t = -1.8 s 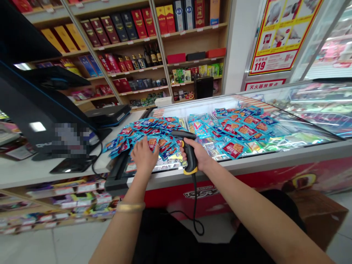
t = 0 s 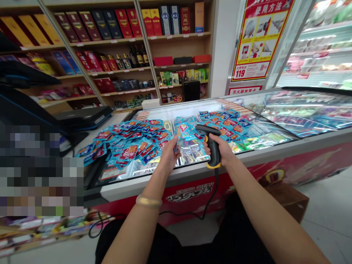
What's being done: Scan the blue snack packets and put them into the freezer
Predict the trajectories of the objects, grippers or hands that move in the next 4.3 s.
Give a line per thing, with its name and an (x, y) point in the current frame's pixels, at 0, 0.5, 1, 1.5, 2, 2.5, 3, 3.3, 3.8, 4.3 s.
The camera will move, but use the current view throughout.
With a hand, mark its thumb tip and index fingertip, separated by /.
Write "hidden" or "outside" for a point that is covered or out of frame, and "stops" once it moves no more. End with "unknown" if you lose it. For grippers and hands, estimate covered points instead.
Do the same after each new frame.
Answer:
black and yellow barcode scanner: (212, 142) (201, 147) (199, 150) (198, 148) (174, 154) (181, 151) (239, 135) (243, 134) (243, 135) (202, 145)
blue snack packet: (178, 139) (172, 141) (174, 142) (166, 141) (102, 158) hidden hidden hidden hidden hidden
blue snack packet: hidden hidden hidden hidden hidden hidden hidden (223, 132) (212, 128) (172, 138)
left hand: (180, 137)/(179, 141) (170, 136)/(177, 140) (171, 136)/(178, 142) (165, 138)/(171, 139) (115, 154)/(107, 149) (120, 152)/(111, 145) (214, 138)/(208, 125) (229, 139)/(222, 127) (209, 132)/(212, 135) (174, 138)/(172, 142)
right hand: (207, 134)/(206, 140) (195, 140)/(194, 145) (193, 144)/(192, 149) (192, 141)/(191, 146) (167, 146)/(167, 152) (175, 142)/(174, 148) (235, 128)/(232, 132) (242, 126)/(238, 131) (241, 127)/(238, 132) (197, 137)/(196, 143)

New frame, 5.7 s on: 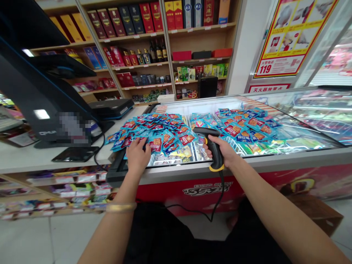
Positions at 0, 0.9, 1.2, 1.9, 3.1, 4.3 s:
black and yellow barcode scanner: (212, 145) (262, 134) (263, 135) (249, 137) (227, 142) (208, 143)
blue snack packet: hidden (231, 129) (233, 129) (201, 128) (201, 132) hidden
left hand: (147, 145)/(148, 139) (229, 134)/(226, 122) (235, 136)/(228, 123) (201, 134)/(201, 127) (200, 131)/(201, 134) (165, 137)/(161, 127)
right hand: (206, 137)/(206, 143) (256, 125)/(254, 130) (259, 126)/(256, 131) (244, 128)/(242, 133) (222, 135)/(220, 141) (202, 134)/(202, 141)

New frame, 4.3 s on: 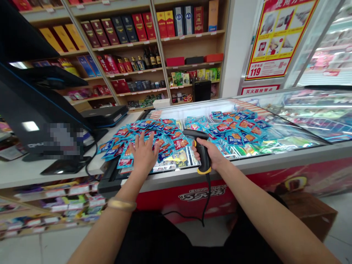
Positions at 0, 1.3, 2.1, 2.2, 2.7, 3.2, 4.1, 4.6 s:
black and yellow barcode scanner: (201, 147) (239, 138) (215, 149) (214, 149) (211, 146) (188, 149) (243, 137) (242, 138)
blue snack packet: hidden (195, 133) (187, 139) (187, 139) (172, 136) (147, 146) hidden hidden
left hand: (158, 143)/(154, 133) (197, 133)/(193, 136) (187, 142)/(184, 137) (187, 142)/(184, 137) (173, 138)/(175, 130) (154, 148)/(153, 142) (218, 134)/(211, 124) (214, 133)/(216, 132)
right hand: (194, 138)/(194, 145) (235, 129)/(232, 135) (207, 140)/(207, 147) (207, 140)/(207, 147) (204, 138)/(204, 144) (181, 141)/(181, 147) (239, 128)/(237, 134) (238, 130)/(234, 134)

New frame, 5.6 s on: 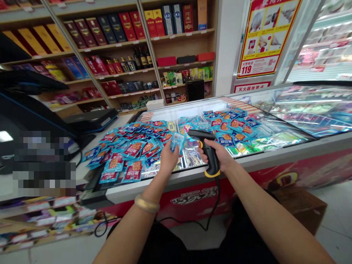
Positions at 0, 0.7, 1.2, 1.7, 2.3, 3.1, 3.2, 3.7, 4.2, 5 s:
black and yellow barcode scanner: (208, 148) (206, 151) (188, 152) (189, 150) (244, 136) (245, 135) (242, 136) (199, 149) (198, 151) (177, 150)
blue snack packet: (178, 142) (179, 142) (135, 142) hidden hidden hidden hidden hidden hidden hidden
blue snack packet: hidden hidden hidden hidden (210, 134) (205, 131) (194, 133) (169, 142) (171, 142) (123, 153)
left hand: (178, 145)/(177, 141) (179, 145)/(177, 139) (141, 144)/(141, 134) (143, 140)/(140, 127) (214, 137)/(209, 123) (206, 134)/(207, 138) (193, 131)/(191, 138) (171, 144)/(169, 143) (171, 144)/(171, 147) (137, 153)/(129, 142)
right hand: (202, 140)/(200, 146) (200, 143)/(199, 148) (181, 144)/(182, 150) (182, 142)/(182, 148) (240, 128)/(237, 133) (243, 127)/(239, 132) (238, 128)/(235, 133) (193, 141)/(192, 147) (191, 143)/(192, 149) (170, 142)/(171, 149)

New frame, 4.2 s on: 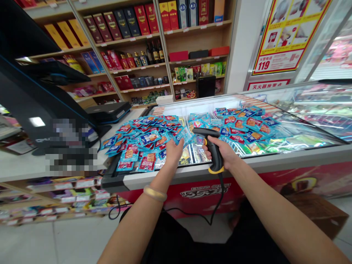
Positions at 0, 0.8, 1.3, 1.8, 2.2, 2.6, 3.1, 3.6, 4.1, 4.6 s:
black and yellow barcode scanner: (212, 146) (191, 144) (186, 145) (221, 139) (239, 136) (237, 137) (238, 136) (236, 139) (233, 143) (214, 141)
blue snack packet: (184, 136) (138, 144) hidden hidden hidden hidden hidden hidden hidden hidden
blue snack packet: hidden hidden hidden hidden hidden (214, 135) (211, 133) (202, 127) (202, 131) (161, 119)
left hand: (184, 138)/(183, 141) (150, 144)/(143, 133) (153, 147)/(143, 133) (193, 138)/(189, 124) (221, 141)/(220, 128) (212, 141)/(210, 135) (211, 135)/(212, 134) (203, 127)/(201, 129) (200, 127)/(200, 127) (161, 125)/(163, 118)
right hand: (205, 138)/(205, 144) (184, 135)/(184, 142) (179, 136)/(180, 143) (216, 130)/(215, 135) (235, 127)/(233, 132) (233, 128)/(232, 133) (234, 128)/(232, 133) (230, 130)/(229, 136) (224, 135)/(224, 141) (208, 133)/(208, 139)

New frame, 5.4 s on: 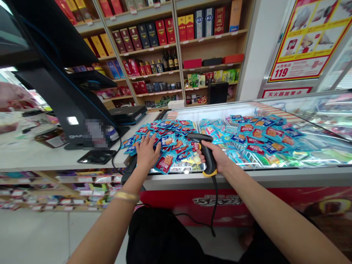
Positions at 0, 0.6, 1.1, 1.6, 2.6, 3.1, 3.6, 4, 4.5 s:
black and yellow barcode scanner: (206, 150) (274, 144) (271, 145) (270, 146) (259, 147) (241, 151) (238, 147) (203, 145) (220, 142)
blue snack packet: hidden (238, 138) (238, 140) (228, 130) (218, 134) (213, 136) (201, 132) (165, 135) hidden
left hand: (159, 143)/(156, 134) (235, 144)/(233, 131) (238, 149)/(234, 140) (230, 136)/(223, 130) (218, 137)/(216, 133) (213, 141)/(214, 140) (203, 134)/(204, 128) (172, 136)/(169, 130) (191, 135)/(190, 127)
right hand: (200, 142)/(200, 147) (268, 136)/(265, 140) (266, 135)/(265, 140) (265, 136)/(263, 140) (252, 137)/(250, 142) (233, 142)/(232, 148) (232, 138)/(230, 145) (198, 136)/(198, 142) (215, 134)/(214, 140)

